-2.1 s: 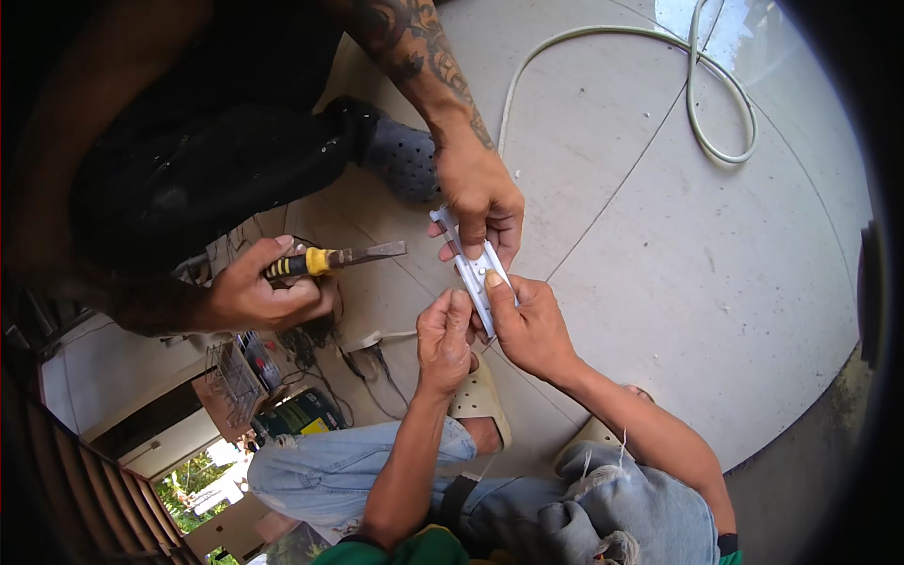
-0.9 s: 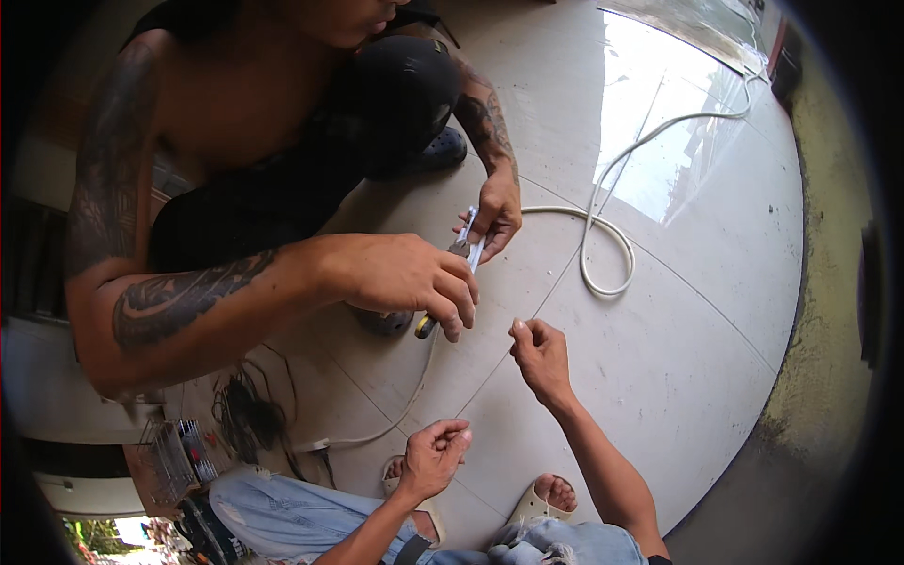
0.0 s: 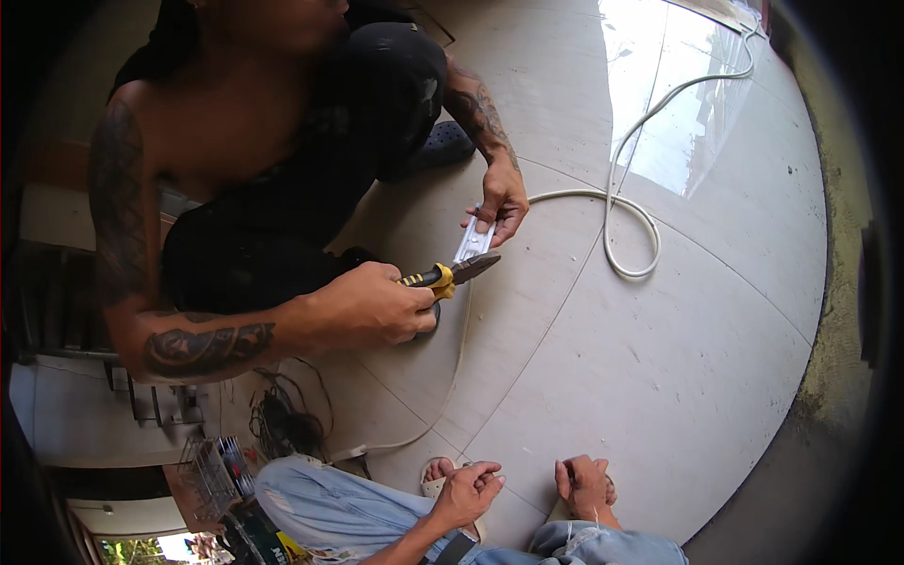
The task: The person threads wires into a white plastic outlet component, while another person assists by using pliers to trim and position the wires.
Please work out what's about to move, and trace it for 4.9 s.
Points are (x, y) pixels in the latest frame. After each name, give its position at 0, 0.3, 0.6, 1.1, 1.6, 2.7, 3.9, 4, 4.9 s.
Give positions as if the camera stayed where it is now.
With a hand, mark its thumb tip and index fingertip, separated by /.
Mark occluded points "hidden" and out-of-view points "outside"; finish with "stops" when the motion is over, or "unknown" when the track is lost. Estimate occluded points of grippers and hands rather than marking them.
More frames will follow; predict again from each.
white plastic outlet component: (476, 240) (476, 240) (476, 240) (476, 240) (471, 244) (493, 335) (495, 376) (500, 376) (524, 370)
left hand: (500, 478)/(495, 466) (509, 482)/(504, 469) (512, 454)/(509, 448) (438, 245)/(495, 265) (452, 243)/(498, 260) (488, 331)/(524, 306) (422, 344)/(498, 348) (423, 341)/(491, 347) (437, 347)/(514, 356)
right hand: (558, 468)/(565, 471) (556, 472)/(561, 475) (557, 471)/(563, 475) (558, 470)/(564, 473) (560, 470)/(565, 472) (542, 348)/(548, 338) (524, 415)/(533, 395) (524, 416)/(532, 398) (538, 416)/(547, 403)

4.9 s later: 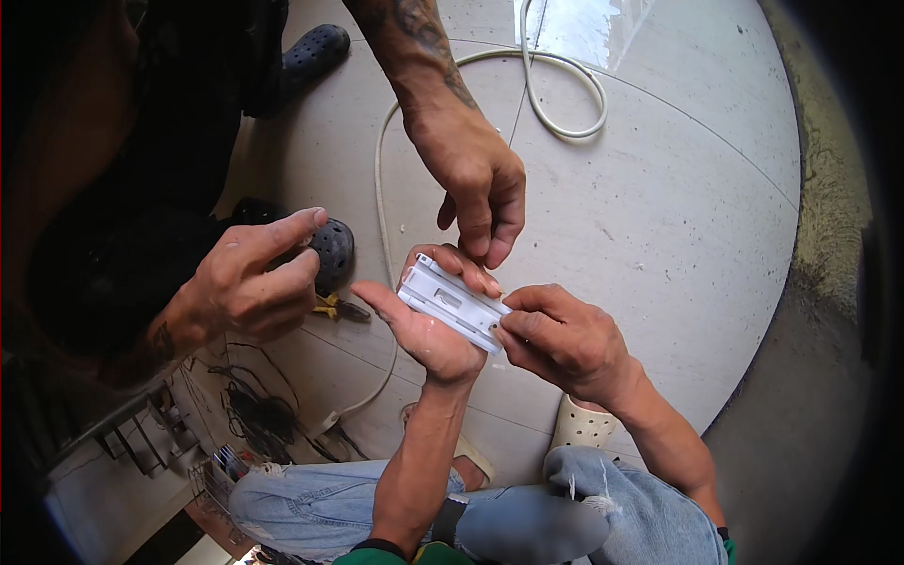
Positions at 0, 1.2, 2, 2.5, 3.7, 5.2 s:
white plastic outlet component: (453, 304) (455, 302) (456, 301) (465, 305) (504, 327) (516, 441)
left hand: (344, 290)/(448, 271) (350, 282)/(440, 267) (346, 296)/(440, 272) (354, 287)/(454, 269) (474, 311)/(478, 341) (491, 443)/(466, 451)
right hand: (504, 343)/(511, 323) (504, 348)/(502, 328) (495, 345)/(498, 322) (510, 341)/(516, 311) (542, 362)/(533, 297) (528, 465)/(517, 421)

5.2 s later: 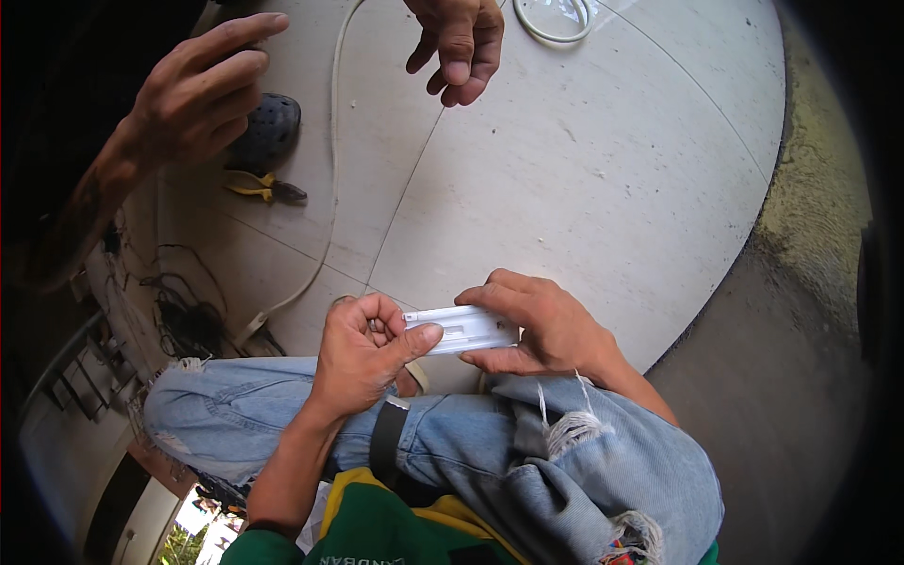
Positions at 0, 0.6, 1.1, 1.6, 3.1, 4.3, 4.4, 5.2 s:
white plastic outlet component: (462, 329) (459, 321) (452, 313) (451, 302) (440, 265) (378, 249) (381, 248) (353, 226)
left hand: (433, 327)/(404, 337) (418, 324)/(402, 328) (412, 314)/(402, 316) (408, 302)/(412, 308) (410, 251)/(425, 263) (314, 242)/(348, 250) (318, 242)/(345, 249) (341, 221)/(349, 204)
right hand: (474, 360)/(463, 307) (475, 354)/(471, 297) (477, 290)/(465, 309) (471, 290)/(470, 296) (463, 258)/(471, 265) (413, 226)/(397, 242) (421, 223)/(404, 243) (396, 243)/(401, 250)

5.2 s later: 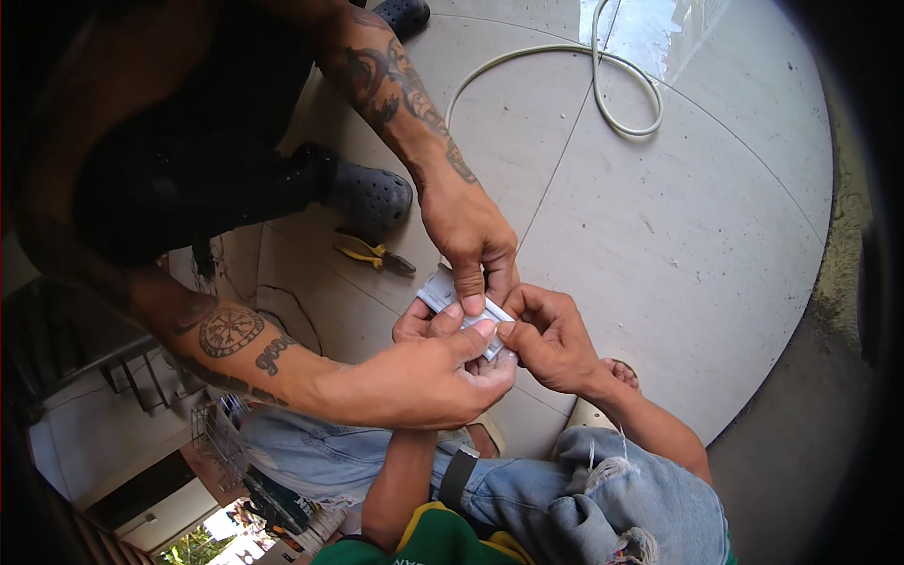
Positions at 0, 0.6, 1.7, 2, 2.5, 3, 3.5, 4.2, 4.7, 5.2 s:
white plastic outlet component: (465, 311) (468, 295) (461, 289) (464, 290) (461, 285) (461, 268) (429, 259) (429, 255) (437, 261) (443, 259)
left hand: (457, 306)/(461, 290) (464, 281)/(481, 278) (476, 308)/(479, 300) (458, 288)/(467, 286) (474, 339)/(471, 313) (455, 261)/(473, 260) (373, 229)/(441, 230) (386, 239)/(431, 217) (406, 241)/(456, 236) (380, 247)/(475, 239)
right hand: (500, 328)/(503, 334) (500, 310)/(508, 319) (487, 308)/(502, 314) (485, 310)/(498, 318) (544, 256)/(572, 252) (510, 257)/(527, 262) (429, 205)/(447, 215) (453, 267)/(467, 257) (436, 265)/(457, 266) (443, 254)/(463, 251)

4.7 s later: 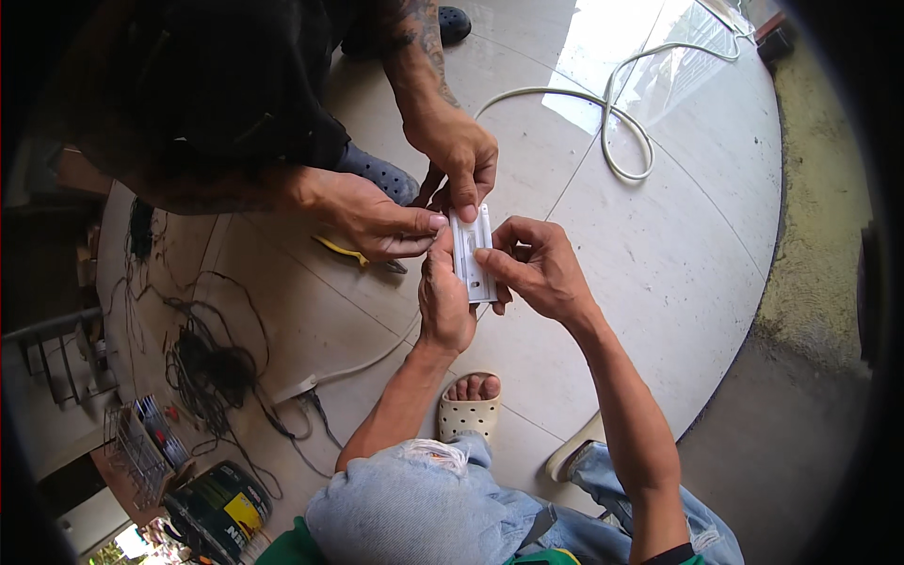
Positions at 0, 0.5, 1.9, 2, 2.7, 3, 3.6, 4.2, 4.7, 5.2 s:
left hand: (444, 229)/(492, 233) (422, 227)/(508, 240) (401, 249)/(496, 245) (400, 248)/(495, 245) (415, 250)/(496, 250) (466, 264)/(491, 267) (480, 275)/(492, 259) (478, 270)/(481, 251) (472, 271)/(477, 258) (467, 272)/(476, 260)

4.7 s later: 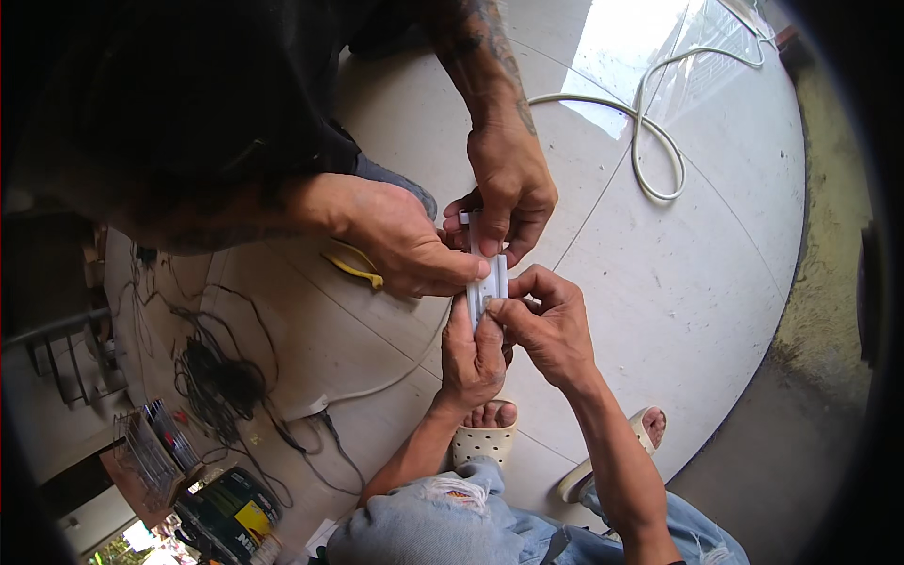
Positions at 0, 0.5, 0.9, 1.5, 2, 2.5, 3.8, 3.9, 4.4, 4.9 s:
left hand: (491, 308)/(496, 290) (486, 308)/(495, 292) (479, 312)/(478, 291) (486, 312)/(483, 286) (480, 309)/(484, 290) (486, 309)/(491, 309) (498, 313)/(489, 294) (486, 308)/(486, 296) (478, 305)/(484, 294) (473, 302)/(486, 310)
right hand: (496, 299)/(502, 302) (491, 297)/(499, 301) (486, 306)/(493, 307) (483, 312)/(507, 307) (478, 310)/(505, 305) (484, 317)/(492, 303) (483, 312)/(493, 298) (494, 301)/(503, 290) (492, 293)/(493, 301) (484, 302)/(486, 304)

